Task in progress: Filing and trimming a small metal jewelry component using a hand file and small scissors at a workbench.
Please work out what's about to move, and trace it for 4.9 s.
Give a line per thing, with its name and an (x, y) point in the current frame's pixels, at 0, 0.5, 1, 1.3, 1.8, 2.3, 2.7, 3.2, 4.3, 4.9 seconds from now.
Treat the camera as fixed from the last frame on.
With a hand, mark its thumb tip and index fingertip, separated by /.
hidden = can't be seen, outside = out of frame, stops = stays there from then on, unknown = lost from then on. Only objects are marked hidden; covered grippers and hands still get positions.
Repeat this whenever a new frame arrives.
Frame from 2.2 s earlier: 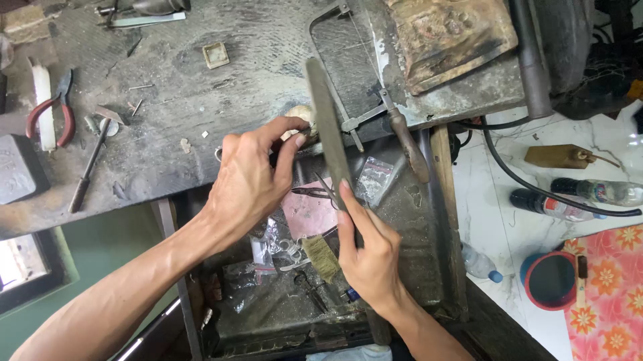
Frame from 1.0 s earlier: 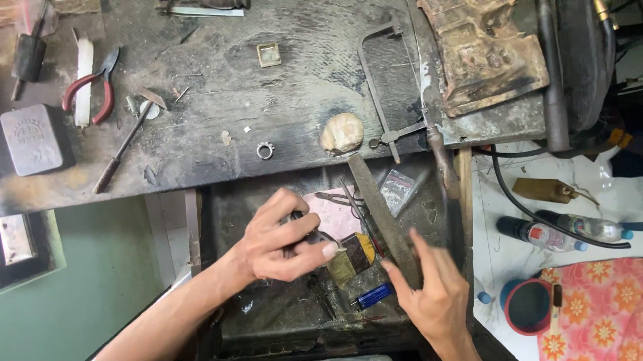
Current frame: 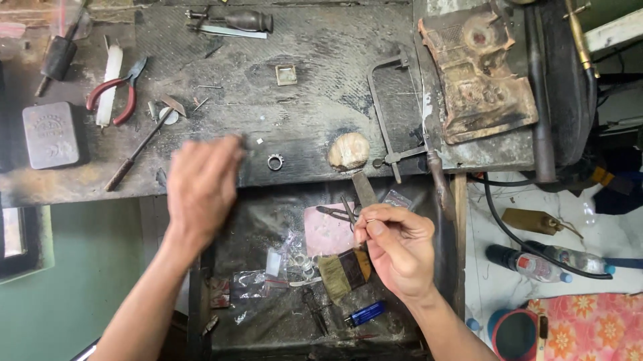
black-handled pliers: (241, 141) (206, 149) stops
silver ring: (275, 162) (278, 159) (339, 225) (333, 231) (334, 234) (333, 228) (334, 227) (335, 230) (339, 244) (337, 244)
tiny silver metal piece: (370, 221) (363, 231) (345, 226) hidden hidden hidden hidden hidden hidden hidden
left hand: (240, 150)/(241, 146) (282, 166)/(282, 151) (332, 222)/(338, 212) (331, 238)/(331, 220) (331, 243)/(330, 230) (329, 236)/(327, 221) (328, 235)/(328, 223) (328, 234)/(327, 229) (335, 255)/(330, 242) (330, 251)/(326, 236)
right hand: (370, 230)/(370, 217) (360, 242)/(370, 232) (343, 237)/(351, 229) (340, 239)/(344, 229) (335, 244)/(338, 236) (335, 238)/(343, 226) (336, 236)/(342, 226) (341, 240)/(348, 229) (352, 255)/(353, 245) (342, 255)/(347, 242)

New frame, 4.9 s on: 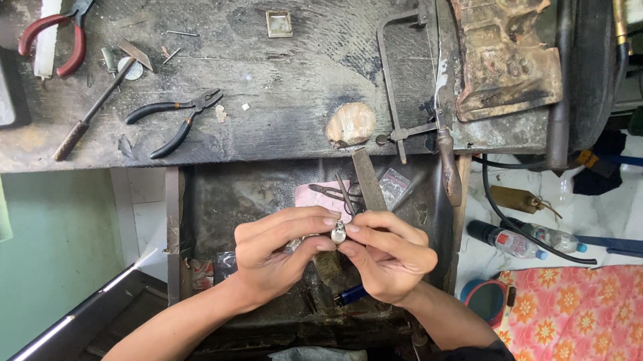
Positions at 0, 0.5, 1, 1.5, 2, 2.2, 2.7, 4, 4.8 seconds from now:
silver ring: (339, 233) (337, 225) (337, 224) (337, 224) (336, 222) (336, 222) (335, 222) stops
left hand: (332, 242)/(329, 224) (333, 234)/(331, 223) (333, 232)/(330, 222) (331, 231)/(331, 222) (330, 229)/(328, 224) (329, 228)/(328, 224) (330, 229)/(327, 226) (326, 226)/(329, 217) (329, 228)/(329, 211)
right hand: (344, 244)/(350, 229) (342, 236)/(345, 227) (342, 234)/(345, 230) (343, 233)/(345, 230) (343, 231)/(345, 230) (342, 232)/(344, 231) (341, 233)/(344, 230) (334, 229)/(336, 224) (338, 226)/(338, 219)

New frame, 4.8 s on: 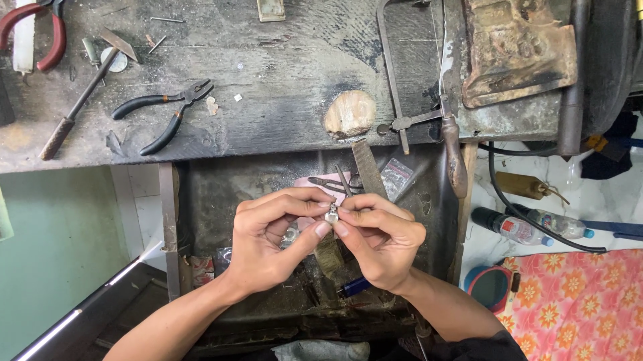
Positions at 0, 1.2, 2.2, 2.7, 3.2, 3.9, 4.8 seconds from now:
right hand: (337, 222)/(338, 215) (338, 215)/(339, 217) (337, 217)/(343, 214) (343, 226)/(329, 230) stops

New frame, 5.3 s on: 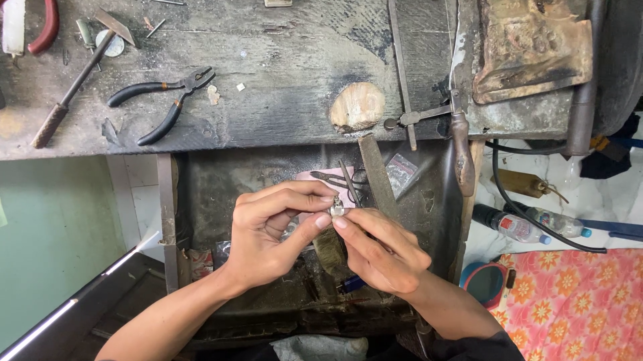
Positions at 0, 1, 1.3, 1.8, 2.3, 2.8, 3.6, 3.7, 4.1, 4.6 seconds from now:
right hand: (348, 219)/(334, 225) (346, 221)/(335, 227) (346, 220)/(336, 225) (346, 222)/(337, 226) (343, 219)/(347, 211) (344, 220)/(347, 212) (353, 230)/(334, 231) (352, 230)/(334, 232) (333, 227)/(344, 216) (336, 224)/(337, 222)

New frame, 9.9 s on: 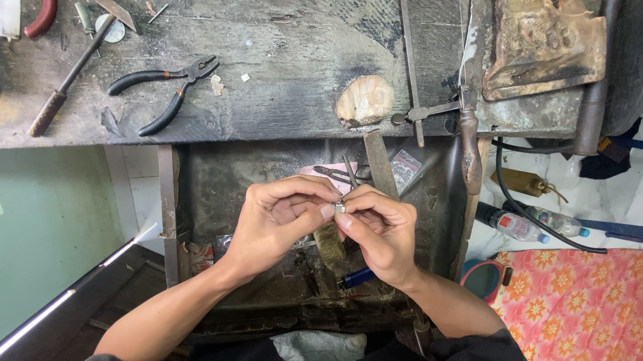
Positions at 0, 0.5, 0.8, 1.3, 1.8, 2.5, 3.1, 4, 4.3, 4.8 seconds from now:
right hand: (340, 217)/(338, 220) (339, 216)/(340, 221) (341, 217)/(338, 222) (339, 217)/(337, 219) (338, 218)/(336, 217) (355, 213)/(345, 216) (354, 212)/(340, 216) (352, 215)/(340, 216) (346, 221)/(336, 215) (343, 219)/(338, 217)

